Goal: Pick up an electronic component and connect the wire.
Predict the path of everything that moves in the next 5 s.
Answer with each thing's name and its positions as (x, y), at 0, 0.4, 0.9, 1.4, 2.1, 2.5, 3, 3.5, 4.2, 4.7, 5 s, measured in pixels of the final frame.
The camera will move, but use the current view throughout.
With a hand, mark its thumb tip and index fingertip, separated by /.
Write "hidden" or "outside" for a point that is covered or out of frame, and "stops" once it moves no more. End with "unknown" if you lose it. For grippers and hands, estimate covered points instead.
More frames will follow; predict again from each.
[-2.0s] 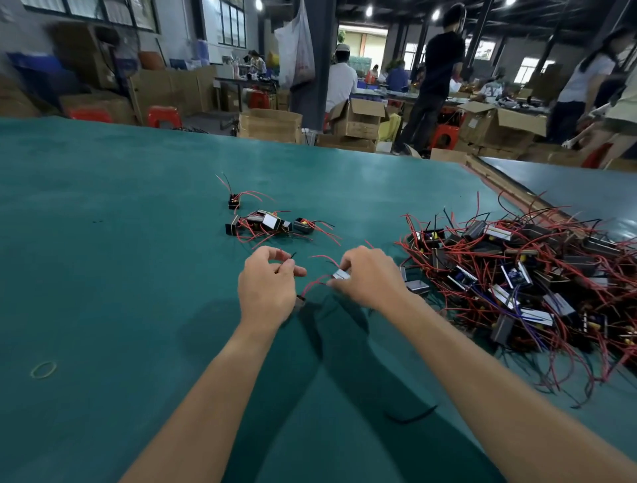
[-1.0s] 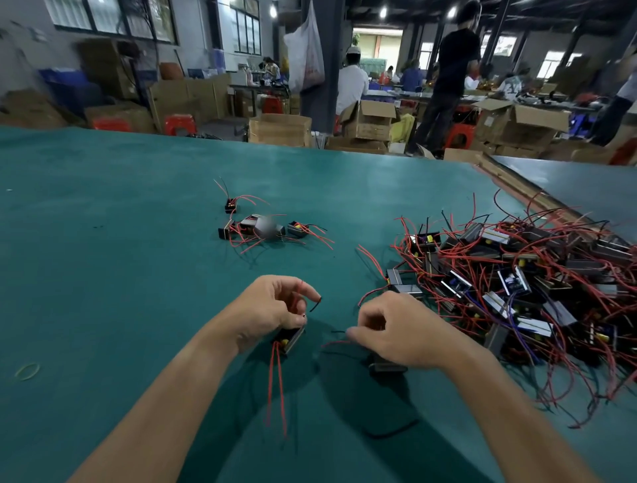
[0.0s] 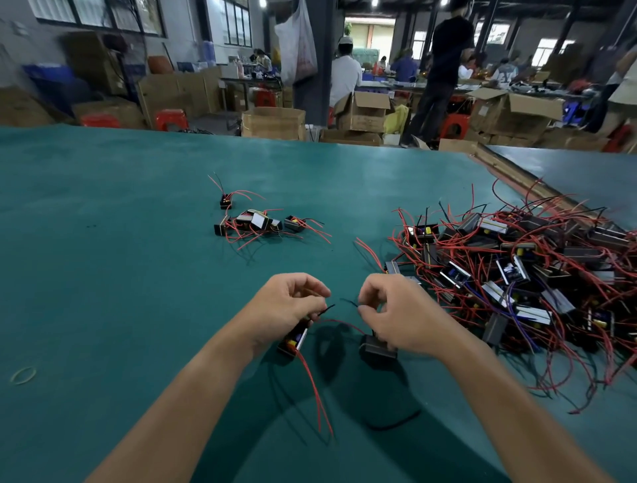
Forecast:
black module with yellow part and red wires: (293, 340) (292, 340) (301, 351) (302, 349) (302, 350) (304, 350) (303, 351) (303, 351) (306, 352) (308, 351) (315, 345)
grey-sided module with red and black wires: (378, 350) (399, 362) (385, 374) (383, 376) (382, 379) (383, 383) (382, 383) (383, 383) (383, 389) (383, 387) (385, 378)
left hand: (323, 305)/(328, 299) (321, 313)/(331, 308) (336, 318)/(338, 315) (341, 304)/(339, 311) (338, 303)/(339, 305) (343, 306)/(341, 308) (337, 306)/(336, 305) (331, 303)/(330, 301) (338, 327)/(340, 322) (337, 312)/(337, 315) (346, 308)/(346, 316)
right hand: (361, 305)/(362, 308) (353, 310)/(351, 320) (358, 319)/(344, 309) (353, 304)/(354, 315) (351, 310)/(354, 315) (350, 303)/(351, 310) (348, 300)/(355, 311) (340, 304)/(341, 312) (347, 314)/(345, 313) (343, 310)/(345, 299) (341, 302)/(340, 282)

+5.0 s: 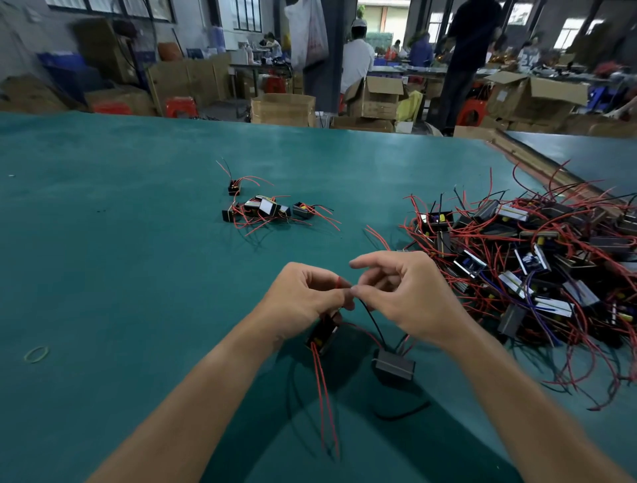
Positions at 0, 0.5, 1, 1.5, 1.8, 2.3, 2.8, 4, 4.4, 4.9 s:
black module with yellow part and red wires: (322, 332) (324, 337) (322, 338) (320, 358) (320, 358) (323, 354) hidden hidden (324, 335) (324, 344)
grey-sided module with red and black wires: (394, 365) (393, 371) (394, 366) (395, 389) (396, 391) (397, 393) (392, 365) (386, 359) (393, 371) (389, 394)
left hand: (354, 295)/(355, 303) (367, 308)/(364, 308) (360, 306)/(362, 307) (372, 341)/(367, 345) (372, 341)/(365, 343) (377, 341)/(358, 345) (370, 299)/(367, 305) (360, 308)/(365, 309) (366, 305)/(362, 309) (372, 330)/(363, 330)
right hand: (349, 288)/(348, 267) (355, 288)/(363, 298) (362, 296)/(362, 302) (370, 334)/(362, 322) (369, 335)/(361, 322) (368, 329)/(372, 331) (367, 293)/(373, 301) (373, 302)/(381, 314) (368, 303)/(367, 302) (367, 315)/(371, 315)

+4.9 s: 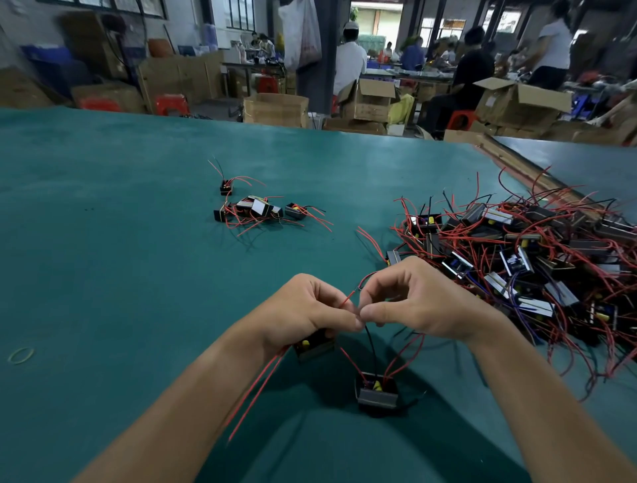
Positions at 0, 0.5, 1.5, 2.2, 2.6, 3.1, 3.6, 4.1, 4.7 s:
black module with yellow part and red wires: (314, 344) hidden hidden (302, 336) (306, 335) (302, 336) (299, 337) (303, 336) (308, 336)
grey-sided module with red and black wires: (377, 392) (381, 377) (382, 381) (375, 357) (381, 349) (372, 344) (367, 342) (368, 343) (372, 345)
left hand: (361, 330)/(353, 330) (361, 308)/(355, 317) (357, 311)/(352, 320) (337, 289)/(332, 302) (338, 286)/(334, 301) (333, 280)/(330, 298) (326, 284)/(321, 296) (328, 284)/(329, 291) (334, 283)/(332, 292)
right hand: (356, 315)/(360, 316) (354, 302)/(362, 305) (358, 303)/(365, 311) (344, 328)/(337, 329) (341, 313)/(370, 323) (349, 278)/(366, 302) (348, 283)/(363, 303) (348, 283)/(364, 303) (358, 275)/(352, 272)

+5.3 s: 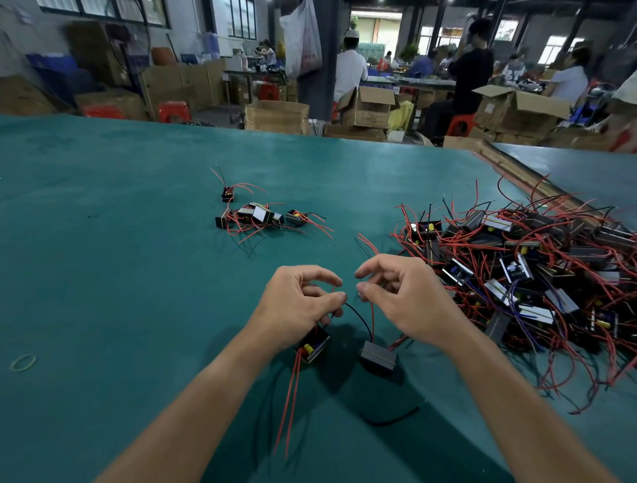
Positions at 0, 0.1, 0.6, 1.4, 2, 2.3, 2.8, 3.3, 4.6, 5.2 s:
black module with yellow part and red wires: (313, 345) (314, 344) (320, 346) (320, 361) (322, 358) (324, 354) (320, 358) (321, 359) (324, 352) (325, 350)
grey-sided module with red and black wires: (378, 356) (378, 356) (383, 360) (382, 363) (387, 370) (387, 369) (384, 376) (384, 378) (384, 378) (378, 374)
left hand: (344, 295)/(343, 288) (344, 291)/(342, 278) (343, 285)/(339, 272) (347, 297)/(348, 298) (359, 301)/(350, 303) (356, 297)/(350, 299) (355, 299)/(341, 300) (357, 303)/(340, 298) (361, 306)/(362, 313) (355, 305)/(358, 313)
right hand: (358, 285)/(356, 280) (358, 285)/(356, 281) (356, 287)/(354, 279) (359, 294)/(358, 293) (357, 297)/(354, 299) (357, 296)/(358, 298) (354, 304)/(355, 300) (354, 305)/(349, 298) (361, 294)/(366, 307) (359, 298)/(363, 305)

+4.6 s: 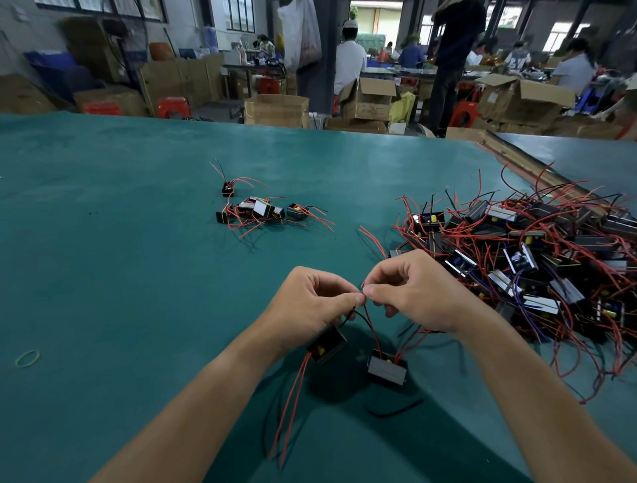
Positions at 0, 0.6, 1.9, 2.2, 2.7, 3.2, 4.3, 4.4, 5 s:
grey-sided module with red and black wires: (387, 369) (381, 366) (373, 367) (372, 372) (372, 385) (361, 372) (359, 364) (355, 359) (353, 363)
left hand: (362, 298)/(364, 305) (357, 297)/(359, 305) (368, 317)/(361, 317) (372, 325)/(360, 327) (372, 330)/(364, 333) (362, 306)/(362, 312) (362, 301)/(362, 308) (362, 302)/(361, 308) (361, 309)/(364, 316)
right hand: (362, 287)/(368, 299) (361, 290)/(365, 297) (360, 303)/(349, 294) (363, 309)/(357, 306) (364, 312)/(370, 314) (361, 298)/(366, 298) (363, 304)/(368, 301) (364, 300)/(367, 291) (360, 302)/(363, 300)

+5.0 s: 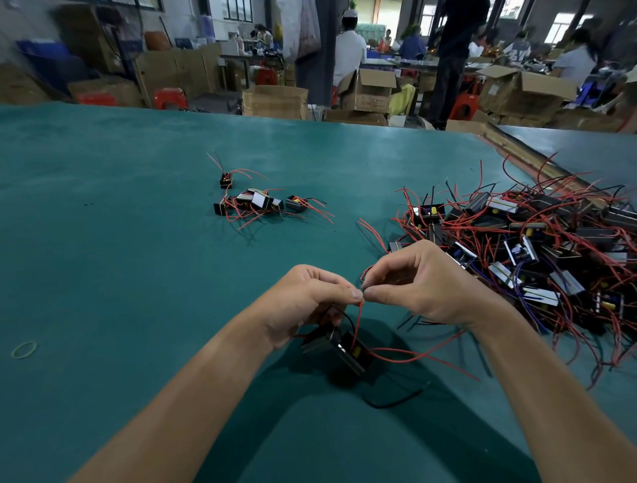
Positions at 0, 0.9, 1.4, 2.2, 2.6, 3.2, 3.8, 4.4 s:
black module with yellow part and red wires: (318, 340) (441, 218) (454, 223) (474, 232) stops
grey-sided module with red and black wires: (352, 354) (453, 191) (520, 214) stops
black module with pale side and red wires: hidden hidden hidden hidden hidden (303, 280) (325, 308) (320, 286)
black module with yellow part and red wires: hidden hidden hidden hidden hidden (338, 298) (351, 302) (359, 313)
grey module with red wires: hidden hidden hidden hidden hidden (323, 263) (323, 246) (317, 237)
small black module with yellow spot: (295, 204) (295, 204) (295, 204) (295, 204) (313, 196) (305, 207) stops
small black and grey module: (220, 208) (220, 208) (220, 208) (220, 208) (235, 198) (229, 201) stops
left hand: (361, 301)/(364, 307) (324, 250)/(320, 257) (311, 272)/(320, 275) (269, 210)/(272, 201) (315, 203)/(305, 209) (317, 251)/(310, 260) (341, 295)/(339, 270) (344, 296)/(334, 242)
right hand: (360, 293)/(362, 291) (502, 186)/(504, 192) (418, 229)/(430, 207) (348, 288)/(345, 290) (356, 289)/(352, 286) (358, 277)/(375, 294) (352, 302)/(346, 278) (358, 287)/(350, 269)

